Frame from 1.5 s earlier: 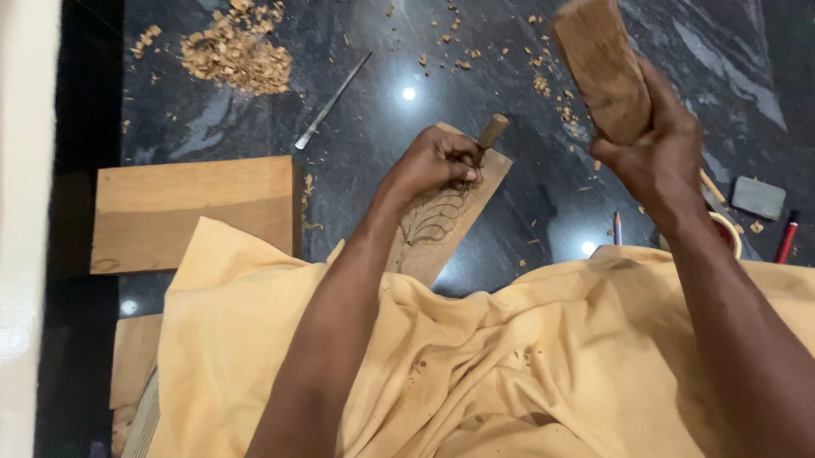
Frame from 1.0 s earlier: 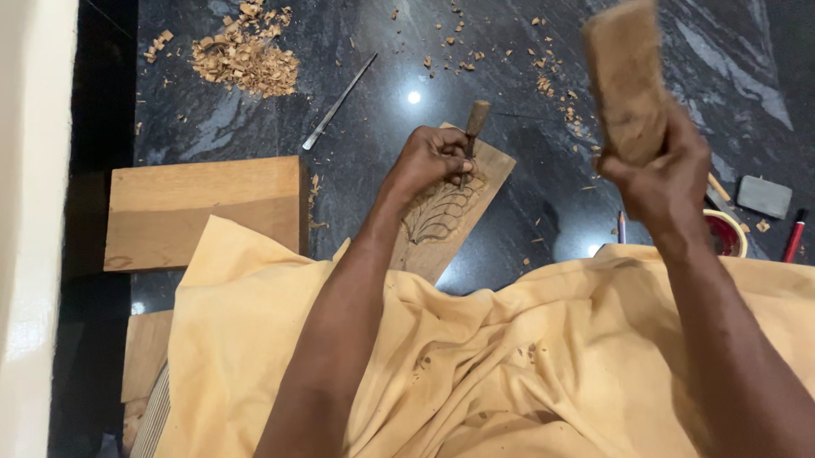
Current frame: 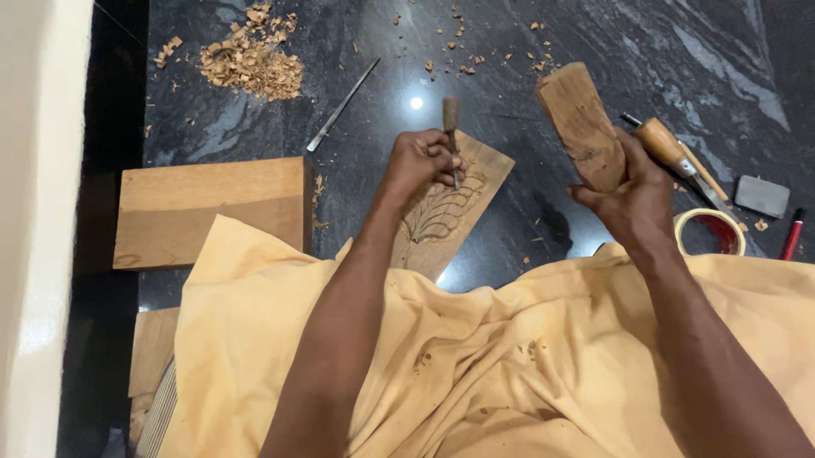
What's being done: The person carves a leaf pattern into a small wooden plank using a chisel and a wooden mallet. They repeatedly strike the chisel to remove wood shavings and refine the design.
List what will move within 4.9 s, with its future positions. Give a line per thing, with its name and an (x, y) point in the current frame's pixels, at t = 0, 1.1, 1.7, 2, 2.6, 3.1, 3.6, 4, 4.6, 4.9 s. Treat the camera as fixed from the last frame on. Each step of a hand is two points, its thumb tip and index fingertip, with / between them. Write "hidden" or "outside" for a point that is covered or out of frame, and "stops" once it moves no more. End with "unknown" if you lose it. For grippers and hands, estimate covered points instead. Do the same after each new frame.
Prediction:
small chisel with dark wooden handle: (452, 140) (463, 146) (446, 148) (450, 147) (455, 147) (455, 151) (440, 152) (440, 148) (445, 151) (445, 155)
wooden block mallet: (583, 130) (537, 61) (569, 66) (570, 76) (553, 57) (502, 92) (547, 63) (541, 65) (534, 45) (479, 96)
left hand: (454, 158)/(458, 153) (463, 169)/(468, 162) (453, 164)/(454, 159) (455, 164)/(457, 159) (456, 166)/(461, 160) (456, 172)/(460, 167) (448, 167)/(449, 163) (449, 166)/(451, 159) (452, 169)/(449, 163) (444, 172)/(449, 166)
right hand: (569, 192)/(605, 129) (548, 132)/(558, 61) (560, 136)/(596, 55) (561, 143)/(594, 65) (539, 123)/(575, 37) (547, 138)/(536, 66) (552, 127)/(584, 43) (543, 131)/(573, 45) (522, 105)/(556, 26) (523, 126)/(505, 64)

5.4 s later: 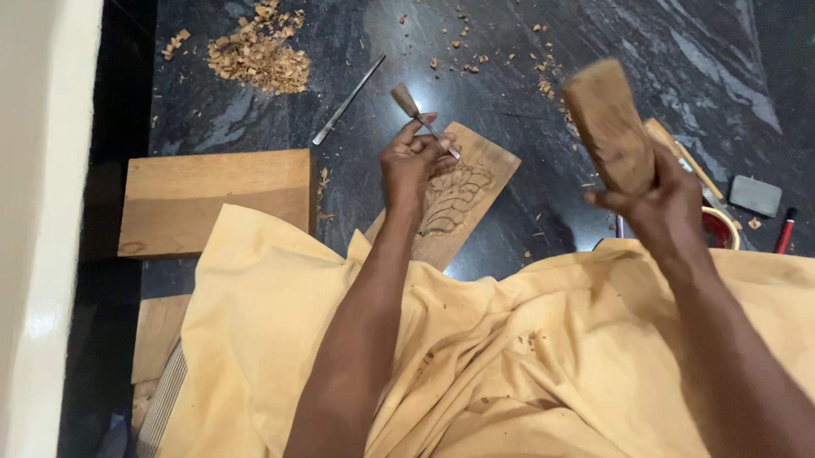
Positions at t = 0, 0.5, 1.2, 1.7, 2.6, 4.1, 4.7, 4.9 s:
small chisel with dark wooden handle: (424, 122) (473, 133) (477, 135) (477, 138) (475, 137) (485, 142) (489, 146) (486, 131)
wooden block mallet: (611, 131) (638, 144) (608, 75) (530, 74) (592, 74) (541, 76) (546, 98) (601, 69)
left hand: (446, 140)/(436, 117) (473, 158)/(476, 150) (473, 159)/(483, 154) (478, 167)/(482, 156) (482, 161)/(481, 154) (481, 168)/(488, 158) (484, 174)/(490, 164) (489, 159)/(490, 151)
right hand: (588, 197)/(629, 134) (593, 191)/(618, 170) (580, 144)/(629, 78) (570, 128)/(572, 57) (591, 147)/(626, 75) (577, 131)/(580, 60) (579, 151)/(581, 80) (591, 139)/(634, 69)

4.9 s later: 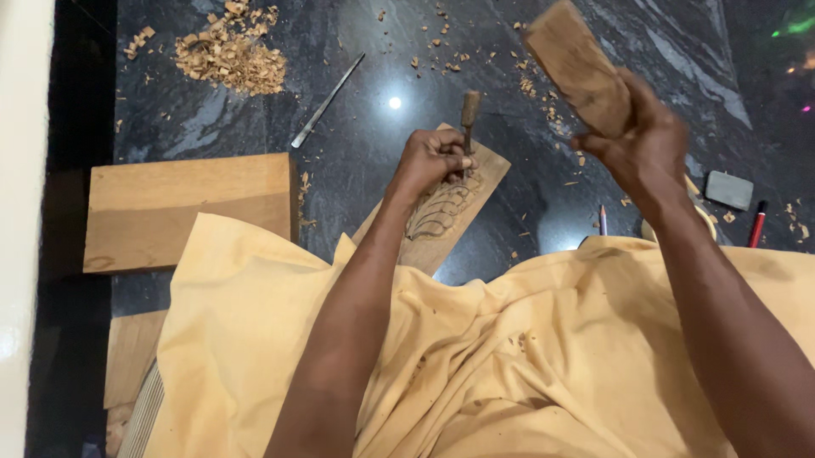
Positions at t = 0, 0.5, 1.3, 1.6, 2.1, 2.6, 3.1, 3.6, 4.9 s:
small chisel with dark wooden handle: (467, 134) (477, 138) (484, 149) (489, 152) (490, 155) (493, 149) (497, 152) (501, 155) (432, 146)
wooden block mallet: (579, 71) (601, 89) (541, 104) (566, 83) (599, 91) (627, 125) (628, 106) (601, 115) (621, 123)
left hand: (471, 161)/(472, 153) (473, 166)/(477, 161) (474, 174)/(480, 168) (475, 180)/(483, 174) (473, 185)/(482, 178) (481, 176)/(488, 168) (483, 180)/(493, 168) (484, 181)/(498, 164) (450, 174)/(452, 158)
right hand: (571, 141)/(611, 72) (586, 159)/(627, 92) (569, 165)/(576, 98) (573, 127)/(592, 83) (578, 157)/(621, 92) (594, 190)/(639, 132) (592, 172)/(640, 120) (580, 180)/(619, 124) (587, 189)/(637, 133)

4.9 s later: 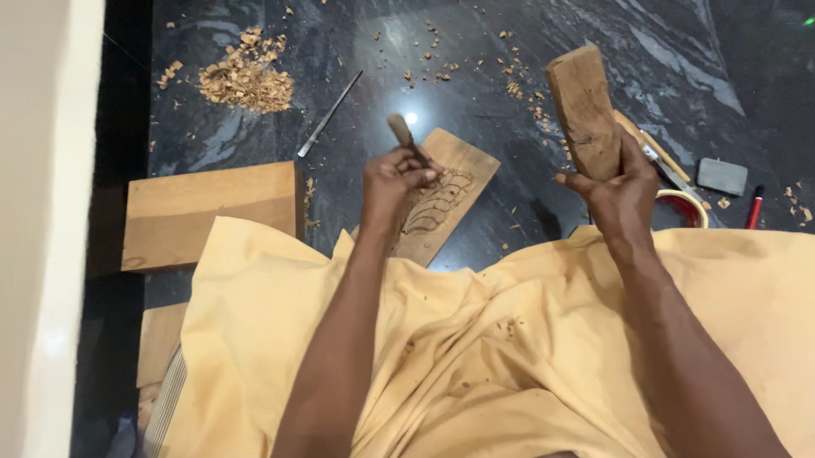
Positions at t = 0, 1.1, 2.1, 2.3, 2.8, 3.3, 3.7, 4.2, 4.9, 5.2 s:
small chisel with dark wooden handle: (413, 146) (424, 187) (398, 171) (407, 174) (420, 174) (449, 190) (403, 164) (421, 157) (457, 174) (448, 184)
wooden block mallet: (586, 114) (585, 113) (583, 119) (583, 119) (581, 121) (511, 169) (541, 142) (547, 139) (541, 143) (498, 172)
left hand: (431, 172)/(431, 156) (441, 188)/(446, 185) (421, 174)/(420, 168) (431, 179)/(431, 172) (443, 182)/(444, 177) (450, 190)/(457, 185) (426, 169)/(426, 165) (437, 165)/(443, 160) (453, 185)/(460, 172) (448, 183)/(462, 167)
right hand: (560, 179)/(602, 123) (563, 178)/(605, 128) (568, 190)/(623, 119) (569, 192)/(620, 125) (567, 193)/(617, 127) (535, 207)/(565, 152) (541, 208)/(594, 132) (541, 206)/(592, 130) (542, 205)/(587, 148) (533, 217)/(546, 164)

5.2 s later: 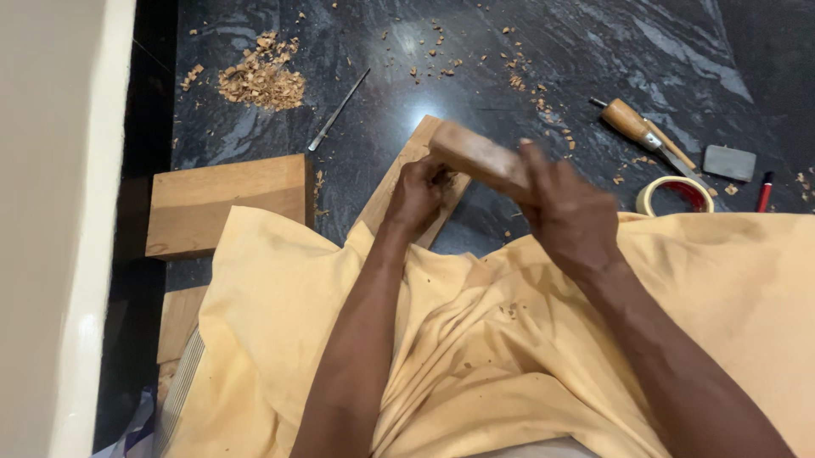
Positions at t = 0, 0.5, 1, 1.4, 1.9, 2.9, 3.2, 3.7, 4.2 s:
small chisel with dark wooden handle: (442, 176) (366, 145) (338, 152) (342, 192) (344, 193) (466, 193) (549, 159) (547, 167) (550, 160)
wooden block mallet: (486, 160) (526, 151) (528, 181) (538, 200) stops
plank with carved leaf pattern: (410, 184) (410, 184) (410, 184) (410, 184) (410, 184) (410, 184) (402, 196) (407, 193) (398, 159)
left hand: (441, 174)/(455, 158) (380, 150)/(382, 142) (352, 153)/(353, 149) (354, 192)/(354, 193) (359, 203)/(364, 200) (470, 217)/(478, 199) (406, 204)/(369, 176) (422, 258)/(354, 200) (370, 157)/(394, 165)
right hand: (521, 202)/(527, 148) (519, 213)/(561, 144) (509, 203)/(516, 195) (403, 221)/(397, 182) (404, 208)/(406, 159) (468, 236)/(466, 205) (529, 188)/(528, 183) (530, 191)/(529, 187) (529, 188)/(527, 181)

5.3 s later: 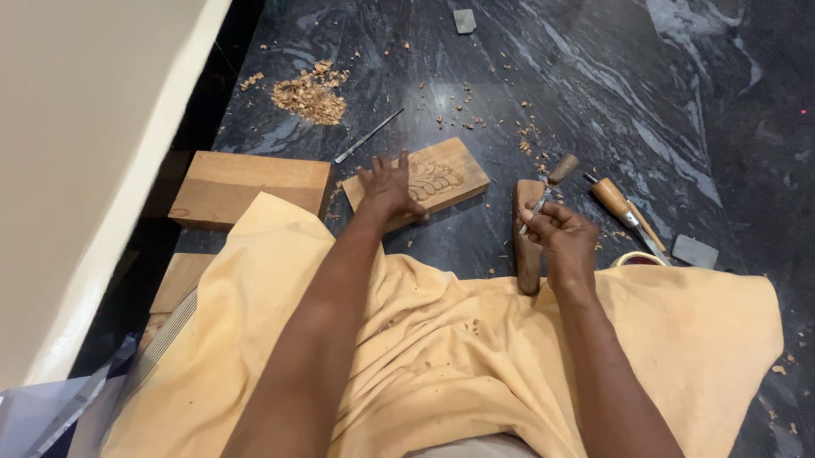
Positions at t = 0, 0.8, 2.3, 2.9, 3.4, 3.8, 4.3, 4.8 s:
small chisel with dark wooden handle: (545, 193) (555, 192) (546, 192) (532, 194) (524, 196) (436, 236) (428, 241) (410, 231)
plank with carved leaf pattern: (420, 183) (430, 189) (408, 204) stops
left hand: (424, 219)/(401, 150) (439, 228)/(427, 167) (423, 260)/(394, 215) (433, 253)/(445, 226) (438, 242)/(442, 242) (448, 244)/(452, 241) (436, 238)/(439, 235) (409, 219)/(414, 219)
right hand: (527, 214)/(528, 206) (534, 215)/(535, 206) (529, 215)/(530, 208) (517, 217)/(517, 209) (509, 217)/(508, 214) (459, 253)/(456, 237) (452, 250)/(449, 237) (444, 255)/(449, 234)

